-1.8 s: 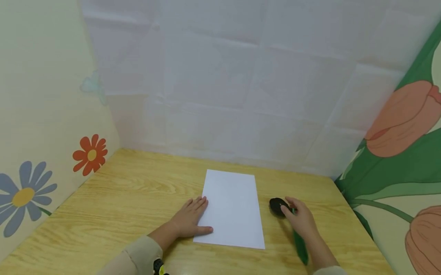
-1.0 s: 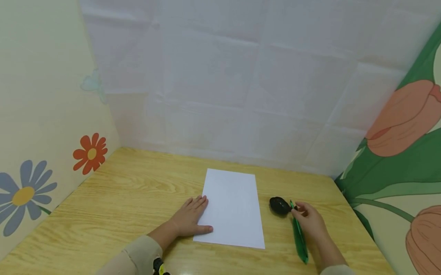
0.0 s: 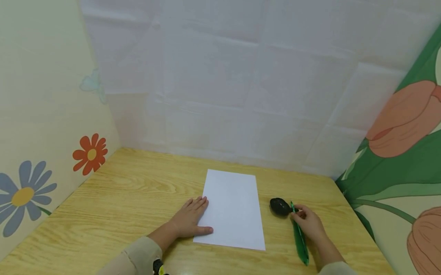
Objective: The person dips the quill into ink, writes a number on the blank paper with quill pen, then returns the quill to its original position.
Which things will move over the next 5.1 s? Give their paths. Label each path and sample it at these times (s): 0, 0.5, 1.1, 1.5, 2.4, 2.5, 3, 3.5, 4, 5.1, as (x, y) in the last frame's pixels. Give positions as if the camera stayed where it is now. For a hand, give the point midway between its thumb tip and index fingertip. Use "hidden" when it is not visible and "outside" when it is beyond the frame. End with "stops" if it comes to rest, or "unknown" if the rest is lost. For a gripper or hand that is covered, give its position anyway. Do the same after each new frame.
green feather quill pen: (299, 234) (300, 234) (300, 233) (295, 230) (285, 215) (286, 215) (293, 213) (311, 215) (313, 215) (315, 217)
right hand: (286, 210) (286, 211) (288, 208) (285, 204) (289, 200) (288, 200) (287, 201) (285, 198) (285, 198) (281, 202)

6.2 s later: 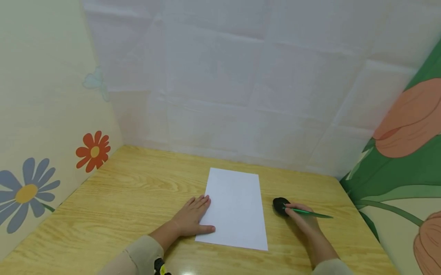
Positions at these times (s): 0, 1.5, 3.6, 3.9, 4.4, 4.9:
green feather quill pen: (308, 213) (273, 202) (262, 192) stops
right hand: (278, 208) (242, 191) (237, 185) stops

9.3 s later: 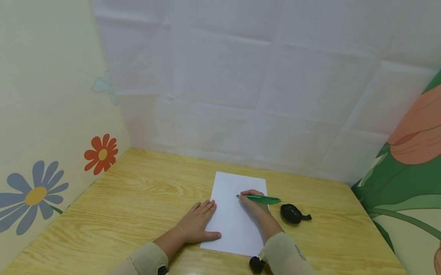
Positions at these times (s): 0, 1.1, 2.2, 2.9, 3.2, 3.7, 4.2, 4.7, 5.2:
green feather quill pen: (259, 199) (257, 200) (255, 202) (255, 204) (256, 205) (256, 207) (256, 208) stops
right hand: (233, 195) (230, 198) (227, 202) (226, 204) (226, 206) (225, 208) (226, 210) (226, 212) (227, 214)

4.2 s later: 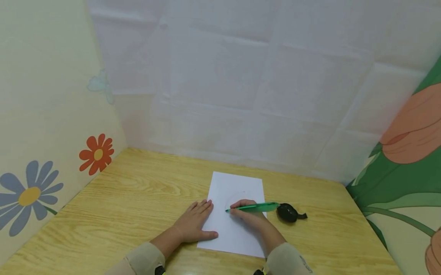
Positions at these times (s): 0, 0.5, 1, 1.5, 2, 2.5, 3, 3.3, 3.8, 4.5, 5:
green feather quill pen: (253, 208) (253, 209) (254, 210) (255, 212) (257, 214) (259, 216) (261, 218) (262, 218) (265, 218) (269, 219) (272, 219)
right hand: (223, 209) (223, 212) (224, 214) (225, 216) (227, 218) (228, 221) (229, 222) (230, 224) (233, 225) (237, 226) (241, 225)

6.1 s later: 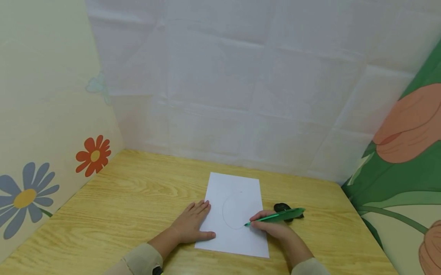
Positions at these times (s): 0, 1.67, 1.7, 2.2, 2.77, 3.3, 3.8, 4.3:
green feather quill pen: (275, 217) (276, 214) (276, 214) (275, 212) (275, 210) (274, 208) (273, 207) (271, 205)
right hand: (243, 222) (245, 215) (245, 215) (245, 212) (244, 211) (243, 209) (242, 207) (241, 206)

